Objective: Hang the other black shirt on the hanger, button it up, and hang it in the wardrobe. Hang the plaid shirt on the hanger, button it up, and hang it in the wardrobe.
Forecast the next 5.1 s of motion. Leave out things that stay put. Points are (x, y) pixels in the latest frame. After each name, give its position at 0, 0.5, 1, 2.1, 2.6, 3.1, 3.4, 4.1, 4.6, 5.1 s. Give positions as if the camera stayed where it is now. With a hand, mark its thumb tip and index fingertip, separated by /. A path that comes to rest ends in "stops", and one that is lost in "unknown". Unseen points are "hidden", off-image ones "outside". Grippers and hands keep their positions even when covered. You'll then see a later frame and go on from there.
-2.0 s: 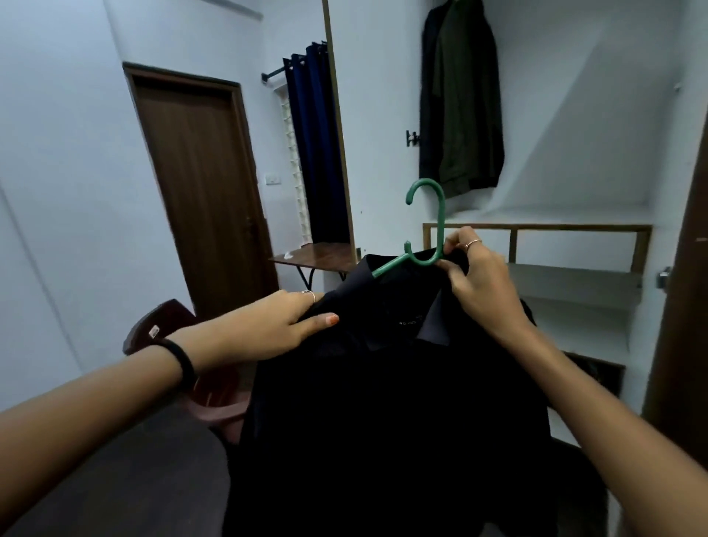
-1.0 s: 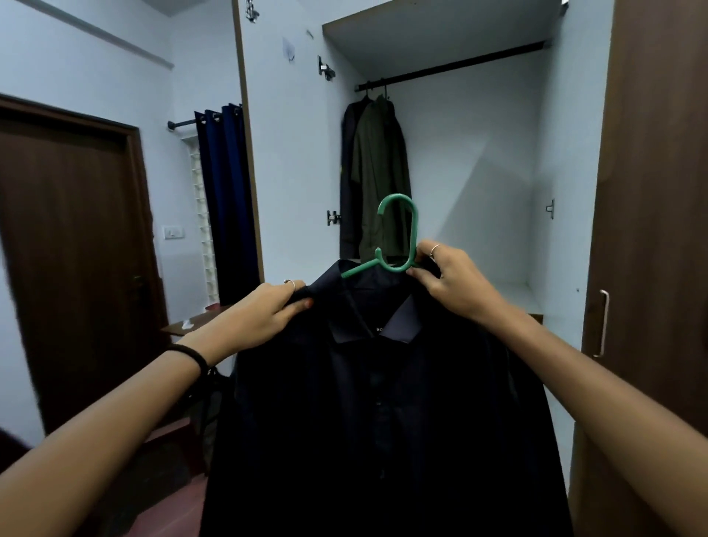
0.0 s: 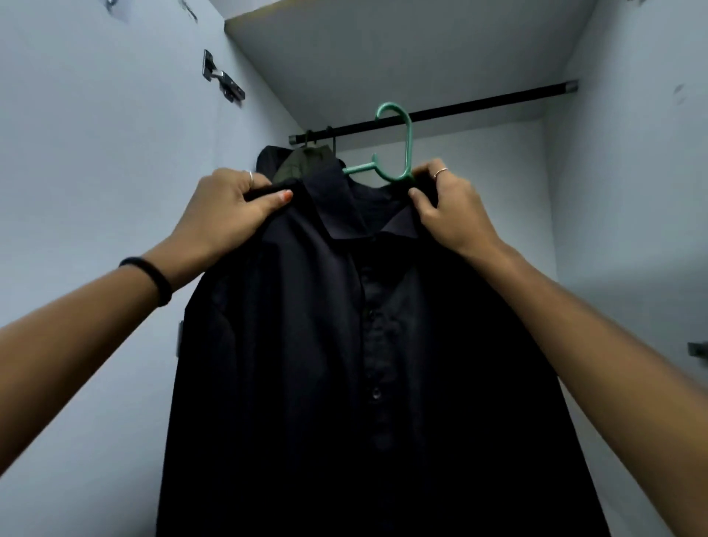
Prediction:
black button-up shirt: (371, 371) (348, 295) (335, 284) (324, 287) (323, 309) (332, 317) (332, 317) hidden hidden hidden
light green plastic hanger: (387, 175) (352, 141) (373, 172) (344, 153) (346, 151) (346, 151) hidden hidden hidden hidden
left hand: (289, 191)/(285, 204) (302, 170)/(291, 183) (332, 181)/(324, 176) (319, 156)/(315, 160) (347, 227)/(346, 210) (273, 216)/(263, 183) (15, 236)/outside unknown
right hand: (413, 190)/(413, 178) (373, 212)/(377, 188) (375, 234)/(379, 223) (370, 265)/(371, 261) (367, 285)/(370, 272) (276, 236)/(288, 209) (34, 254)/(50, 199) unknown

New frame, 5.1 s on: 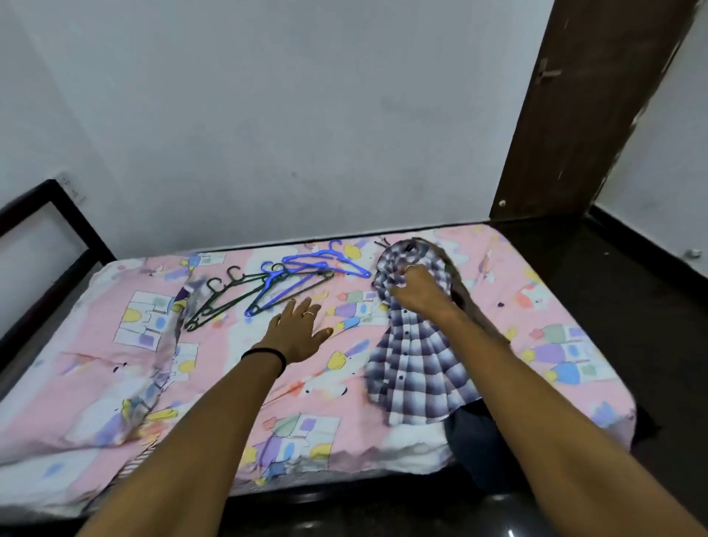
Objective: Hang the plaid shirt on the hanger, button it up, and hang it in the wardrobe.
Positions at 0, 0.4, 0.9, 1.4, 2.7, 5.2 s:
purple plaid shirt: (420, 349) (420, 349) (420, 349) (420, 346) (349, 278) (265, 349)
left hand: (328, 327)/(315, 301) (304, 308)/(297, 297) (344, 287)/(337, 287) (388, 358)/(399, 356) (307, 211)/(309, 219) (268, 311)/(274, 317)
right hand: (394, 288)/(400, 289) (386, 305)/(393, 307) (413, 316)/(423, 319) (482, 384)/(494, 377) (380, 265)/(375, 264) (274, 344)/(274, 358)

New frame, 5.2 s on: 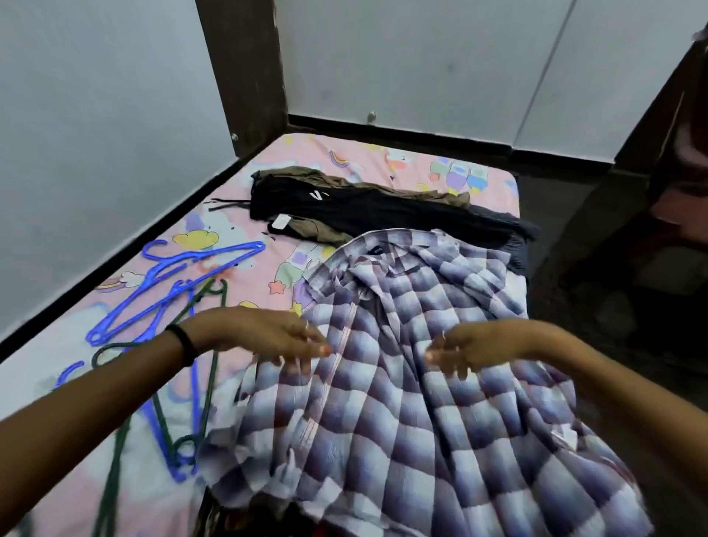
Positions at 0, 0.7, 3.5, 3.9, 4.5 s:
purple plaid shirt: (409, 399) (384, 339) hidden hidden (400, 297)
left hand: (327, 355)/(327, 362) (324, 295)/(306, 282) unknown
right hand: (422, 367)/(443, 383) (375, 249)/(374, 227) unknown

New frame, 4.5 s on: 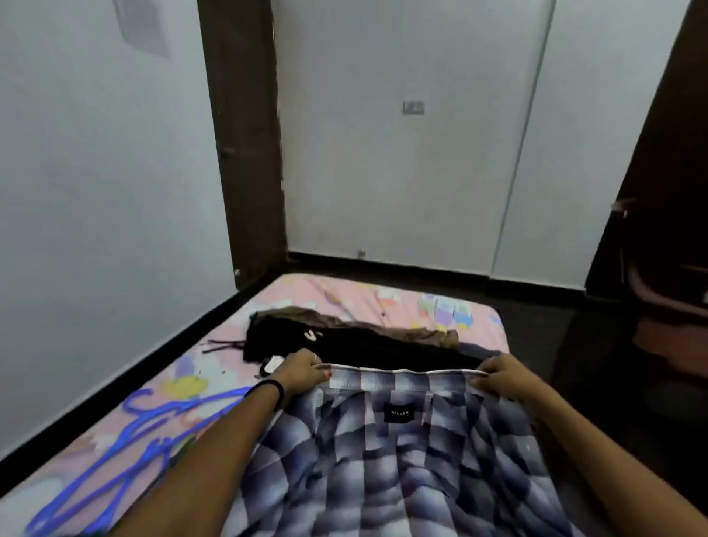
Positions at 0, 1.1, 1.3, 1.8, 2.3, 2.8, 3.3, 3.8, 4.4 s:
purple plaid shirt: (398, 465) outside outside outside outside outside outside outside (369, 483)
dark green plastic hanger: hidden outside (119, 530) (108, 450) (299, 414) (448, 394) (440, 411) (432, 435) (406, 436)
left hand: (326, 374)/(309, 381) outside outside (80, 487)/(121, 460) (274, 412)/(289, 408) (249, 393)/(243, 377) (269, 440)/(257, 436) (302, 431)/(292, 442) (320, 361)/(319, 370)
right hand: (482, 390)/(489, 395) (435, 456)/(438, 456) (441, 461)/(444, 460) (401, 442)/(403, 435) (337, 400)/(336, 369) (467, 376)/(464, 361) (462, 392)/(461, 381) (461, 426)/(455, 413) (436, 423)/(432, 413)

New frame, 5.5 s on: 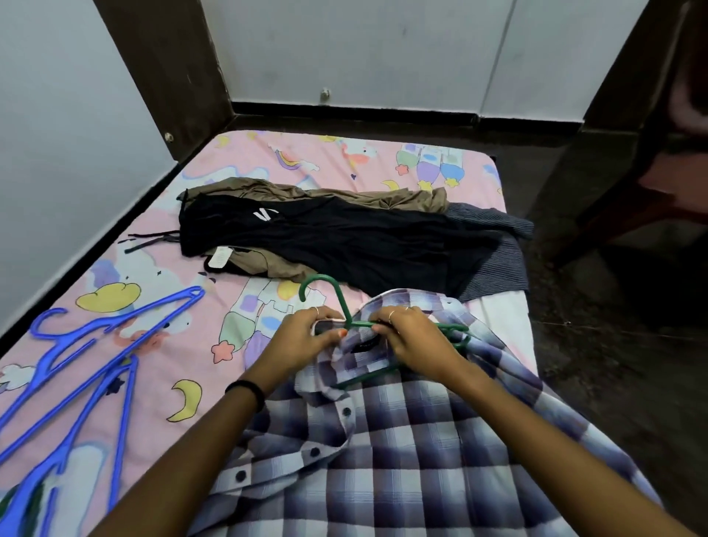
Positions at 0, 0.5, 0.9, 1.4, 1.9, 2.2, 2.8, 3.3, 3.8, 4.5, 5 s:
purple plaid shirt: (409, 443) (410, 442) (421, 441) (472, 448) outside hidden hidden hidden hidden hidden hidden
dark green plastic hanger: (365, 341) (366, 350) (368, 353) (397, 342) (360, 218) hidden hidden hidden hidden hidden hidden
left hand: (344, 329)/(342, 318) (351, 336)/(349, 326) (349, 349)/(338, 345) (374, 332)/(348, 341) (310, 177)/(258, 196) unknown
right hand: (374, 323)/(371, 327) (466, 316)/(476, 313) (469, 319)/(476, 331) (554, 181)/(559, 205) outside unknown

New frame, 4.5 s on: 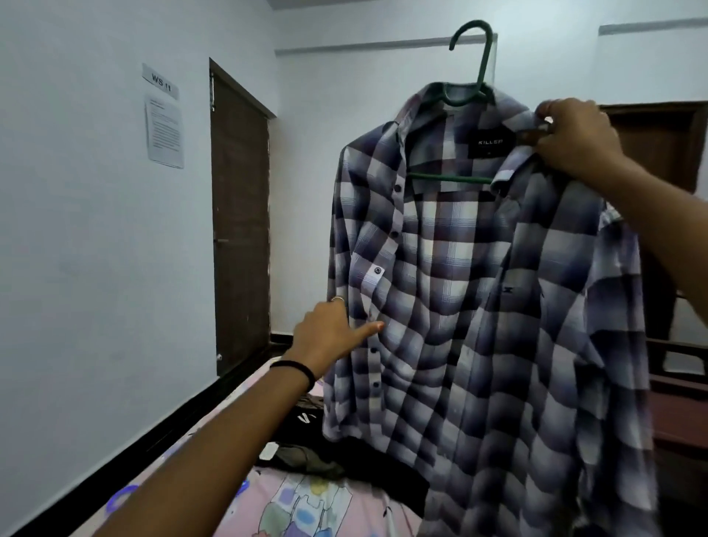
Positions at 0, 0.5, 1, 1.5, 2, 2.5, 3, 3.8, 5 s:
purple plaid shirt: (481, 321) (449, 315) (434, 331) (459, 304) (476, 144) (435, 429) outside outside outside
dark green plastic hanger: (459, 122) (435, 116) (437, 119) (473, 34) hidden (430, 287) (399, 487) (379, 520) (379, 520)
left hand: (383, 321)/(344, 318) (384, 305)/(382, 313) (373, 286)/(336, 316) (337, 69)/(306, 48) outside (316, 287)/(302, 301) (332, 483)/(319, 485) (363, 520)/(347, 536) outside
right hand: (529, 134)/(531, 128) (504, 126)/(509, 118) (508, 130)/(510, 125) (568, 55)/(575, 54) outside (517, 306)/(538, 312) (449, 500)/(464, 507) outside outside

